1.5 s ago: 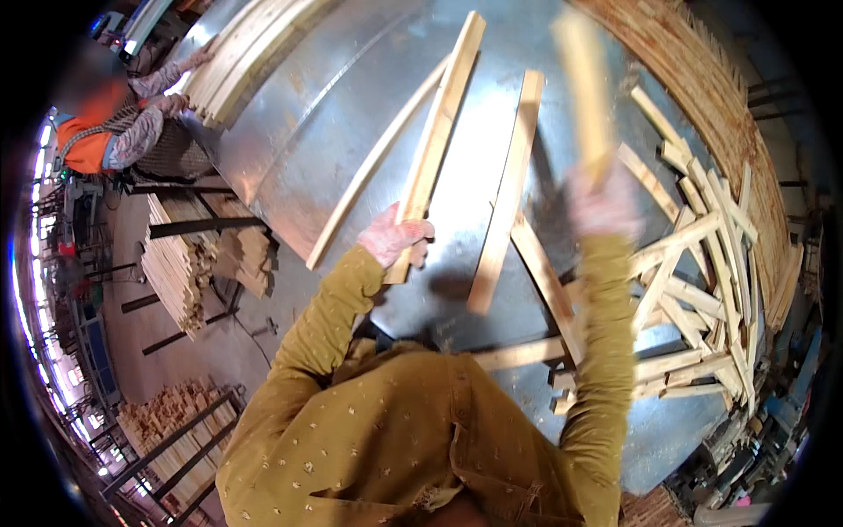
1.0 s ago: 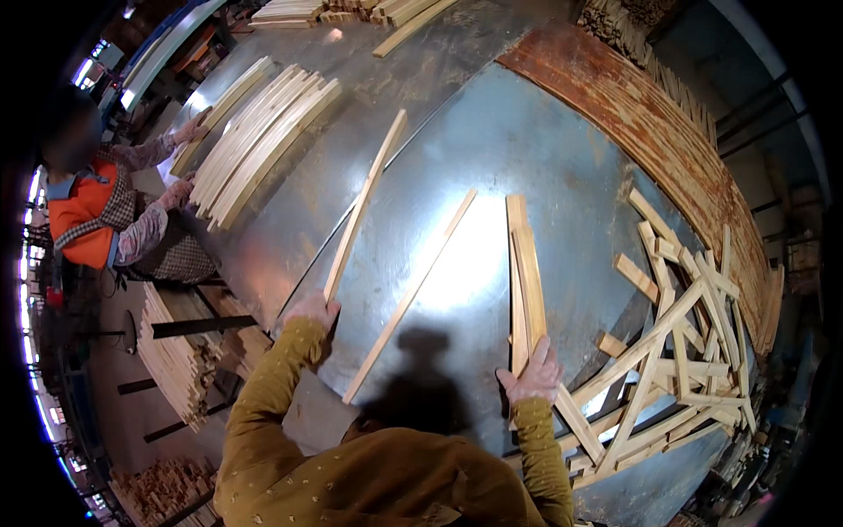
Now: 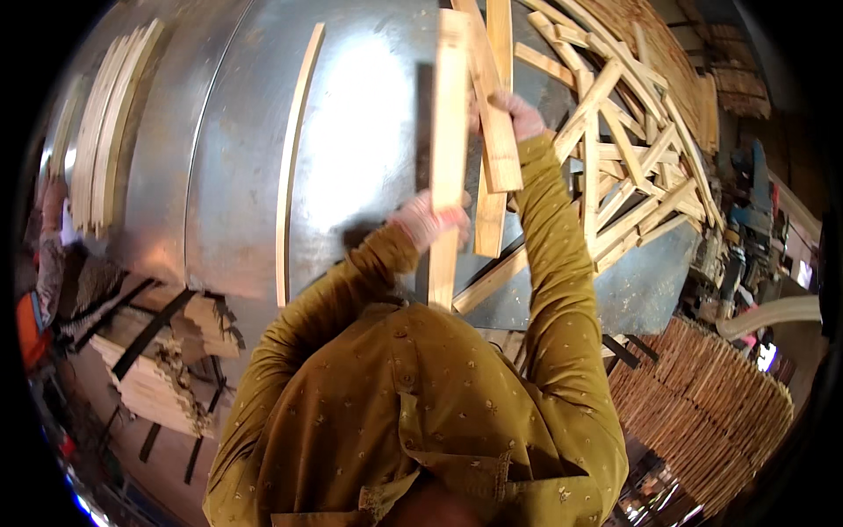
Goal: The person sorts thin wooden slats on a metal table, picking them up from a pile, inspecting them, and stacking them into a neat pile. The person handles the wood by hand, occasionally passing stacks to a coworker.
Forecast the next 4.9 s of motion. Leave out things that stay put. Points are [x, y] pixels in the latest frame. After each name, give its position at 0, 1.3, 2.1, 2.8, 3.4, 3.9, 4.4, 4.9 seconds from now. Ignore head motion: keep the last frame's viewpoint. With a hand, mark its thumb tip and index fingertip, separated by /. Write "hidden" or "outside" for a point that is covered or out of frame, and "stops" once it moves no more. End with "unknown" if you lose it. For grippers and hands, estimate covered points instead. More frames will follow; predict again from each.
thin wooden slat: [449, 158] [376, 101] outside hidden hidden hidden hidden hidden
thin wooden slat: [490, 92] [391, 144] [391, 144] [384, 155] [378, 165] [372, 152] [365, 147] [366, 139]
thin wooden slat: [584, 116] [584, 116] [541, 130] [517, 155] [497, 156] [420, 152] [407, 146] [410, 137]
pair of wooden slats: hidden hidden hidden [606, 156] [606, 156] [575, 136] [456, 129] [427, 146]
left hand: [456, 209]/[458, 198] [340, 143]/[365, 150] [281, 10]/[267, 0] [380, 196]/[355, 150] [384, 215]/[346, 185] [383, 218]/[346, 183] [389, 205]/[347, 180] [400, 215]/[343, 180]
right hand: [496, 93]/[472, 94] [507, 139]/[559, 136] [494, 204]/[518, 188] [476, 196]/[482, 176] [445, 199]/[456, 175] [568, 167]/[587, 142] [427, 154]/[433, 141] [531, 149]/[566, 126]

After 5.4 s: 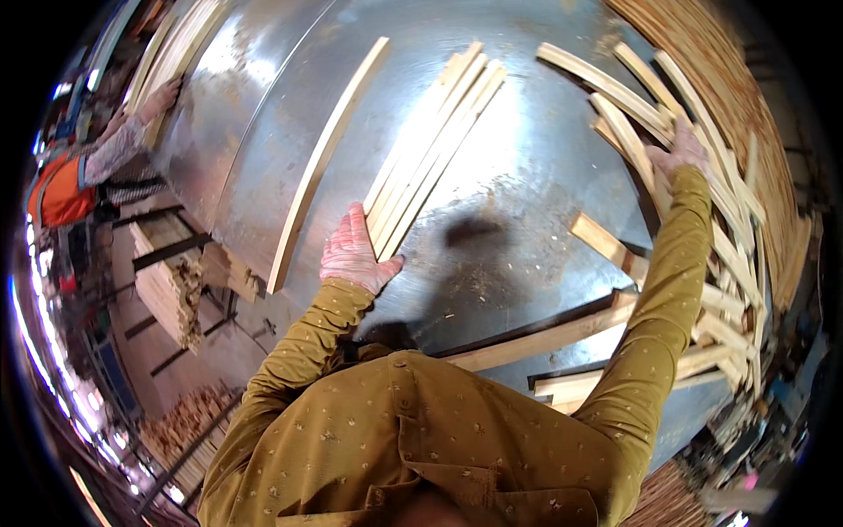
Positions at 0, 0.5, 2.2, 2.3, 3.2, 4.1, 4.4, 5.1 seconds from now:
thin wooden slat: [319, 158] [319, 158] [317, 162] [317, 164] [250, 151] stops
small bunch of wooden slats: [639, 108] [642, 208] [501, 236] [497, 231] [433, 190] hidden hidden hidden
stack of wooden slats: hidden hidden [396, 188] [396, 188] [409, 173] [404, 183] stops
thin wooden slat: hidden hidden [336, 154] [332, 154] [281, 142] stops
thin wooden slat: hidden hidden [680, 222] [680, 222] [680, 222] [629, 166] [498, 183] [446, 197]
pair of wooden slats: hidden hidden hidden hidden [726, 185] [737, 200] [689, 190] [704, 244]
left hand: [394, 259]/[352, 205] [393, 254]/[353, 204] [303, 238]/[292, 207] [303, 237]/[290, 207] [365, 232]/[347, 194] [579, 271]/[568, 230] [460, 264]/[454, 245] [303, 203]/[255, 191]
right hand: [656, 154]/[677, 119] [624, 259]/[670, 226] [479, 218]/[529, 218] [471, 215]/[526, 213] [544, 190]/[576, 158] [686, 167]/[699, 125] [660, 191]/[681, 158] [744, 199]/[726, 177]

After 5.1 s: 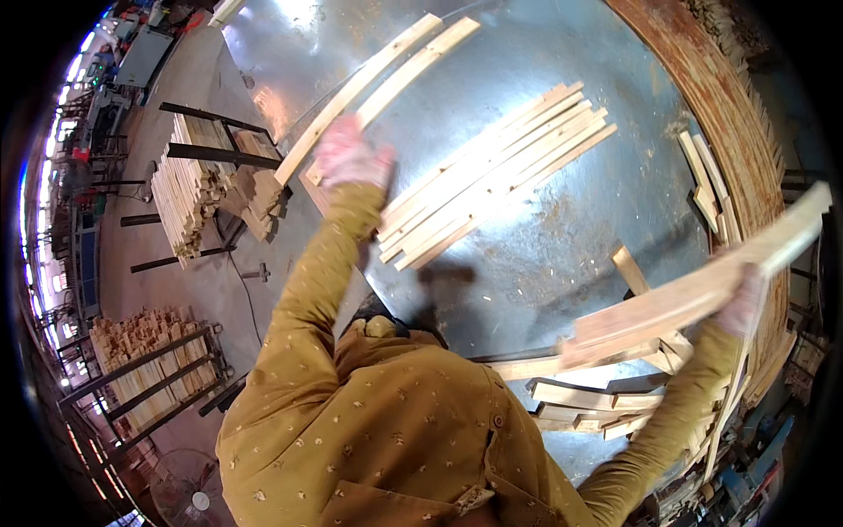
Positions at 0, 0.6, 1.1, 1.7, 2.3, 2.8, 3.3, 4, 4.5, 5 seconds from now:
thin wooden slat: [353, 90] [360, 82] [375, 91] [326, 96] [297, 41] stops
stack of wooden slats: [485, 169] [485, 169] [483, 190] [484, 194] [494, 199] [500, 187] [598, 58] [422, 139] [432, 144] [426, 155]
thin wooden slat: [389, 90] [389, 90] [383, 96] [330, 104] [304, 45] stops
pair of wooden slats: [705, 290] [523, 242] [524, 230] [523, 226] [527, 231] hidden hidden hidden hidden hidden
thin wooden slat: hidden hidden hidden hidden hidden hidden hidden hidden [405, 119] [348, 48]
left hand: [386, 152]/[346, 123] [325, 138]/[316, 126] [353, 157]/[340, 128] [321, 113]/[324, 100] [352, 108]/[338, 89] [514, 141]/[514, 105] outside [364, 157]/[349, 119] [377, 171]/[355, 126] [308, 114]/[303, 89]
right hand: [742, 256]/[731, 242] [543, 196]/[556, 213] [518, 224]/[542, 223] [518, 224]/[542, 223] [523, 235]/[538, 235] [550, 161]/[573, 162] [636, 20]/[675, 38] [429, 133]/[455, 136] [488, 35]/[508, 32] [550, 111]/[568, 119]

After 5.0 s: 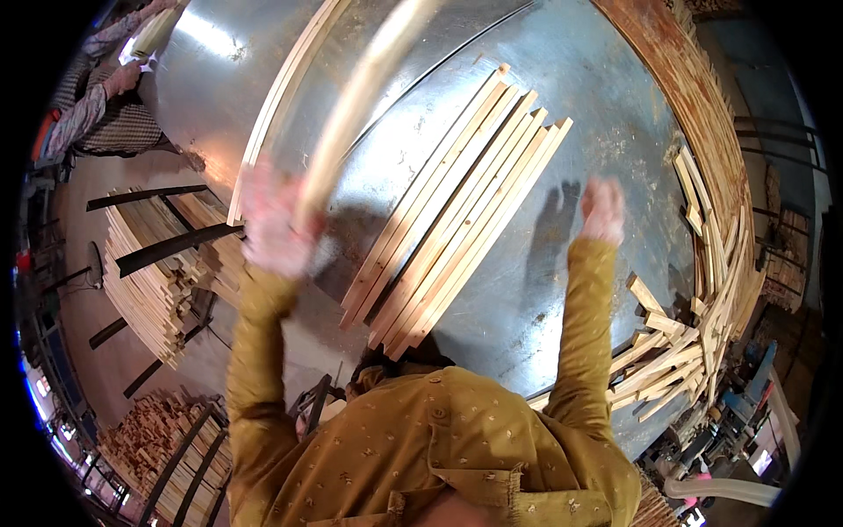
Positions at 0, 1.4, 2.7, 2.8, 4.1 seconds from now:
thin wooden slat: [353, 105] [288, 127] hidden hidden hidden
thin wooden slat: hidden hidden [610, 315] [599, 314] [561, 285]
thin wooden slat: hidden hidden [689, 334] [678, 337] [673, 359]
left hand: [320, 208]/[304, 176] [274, 172]/[271, 145] [570, 360]/[565, 355] [569, 356]/[563, 348] [532, 317]/[509, 291]
right hand: [600, 184]/[604, 179] [593, 316]/[618, 277] [666, 299]/[677, 287] [668, 304]/[689, 296] [638, 380]/[653, 383]

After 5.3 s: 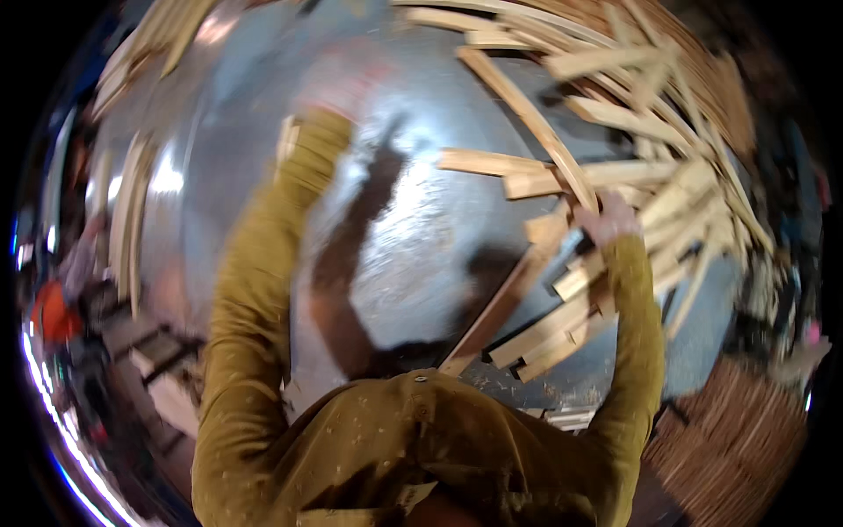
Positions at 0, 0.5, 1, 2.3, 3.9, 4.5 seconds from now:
thin wooden slat: hidden [271, 257] [271, 257] [273, 248] [290, 240] [267, 217]
thin wooden slat: [543, 132] [226, 206] [201, 278] [201, 278] [201, 259] [201, 282]
thin wooden slat: [511, 290] [513, 290] [484, 258] [292, 244] [300, 249] [288, 225]
thin wooden slat: hidden hidden hidden [433, 222] [217, 248] [222, 269]
thin wooden slat: hidden hidden hidden hidden [430, 213] [619, 139]
left hand: [404, 72]/[377, 43] [245, 255]/[236, 243] [386, 329]/[400, 313] [307, 307]/[258, 294] [230, 298]/[202, 282] [273, 304]/[249, 285]
right hand: [571, 214]/[585, 197] [495, 288]/[543, 273] [476, 265]/[487, 222] [407, 172]/[422, 171] [405, 240]/[410, 245] [625, 193]/[660, 170]

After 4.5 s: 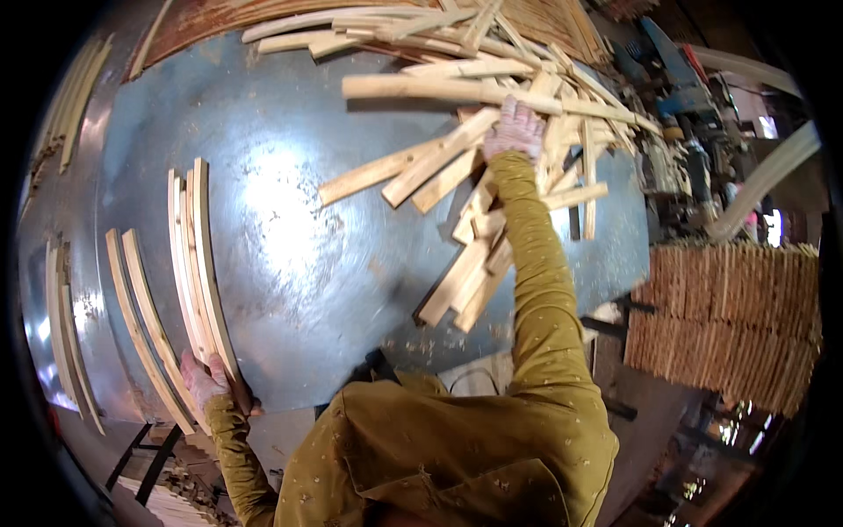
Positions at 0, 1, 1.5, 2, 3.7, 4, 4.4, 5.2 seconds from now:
thin wooden slat: [182, 277] [189, 312] [193, 291] [187, 300] stops
thin wooden slat: [136, 336] [136, 336] [136, 336] [124, 335] [127, 324] [142, 357] stops
thin wooden slat: [202, 277] [204, 307] hidden hidden hidden hidden hidden hidden
thin wooden slat: [155, 332] [155, 332] [155, 332] [154, 324] [135, 319] [149, 356] stops
thin wooden slat: [468, 92] [253, 252] [220, 292] [212, 300] stops
thin wooden slat: hidden [414, 133] [235, 302] [238, 309] stops
thin wooden slat: hidden hidden hidden [453, 83] [389, 222] [571, 323] [557, 378] hidden
left hand: [212, 356]/[185, 346] [283, 318]/[259, 314] [209, 363]/[204, 360] [191, 373]/[150, 375] [187, 372]/[148, 362] [263, 351]/[215, 312] [264, 308]/[241, 280] [473, 223]/[445, 205]
right hand: [482, 129]/[508, 97] [445, 157]/[438, 130] [253, 260]/[258, 241] [435, 84]/[425, 64] [367, 291]/[381, 275] [533, 339]/[556, 334] [557, 373]/[553, 379] [593, 342]/[605, 335]

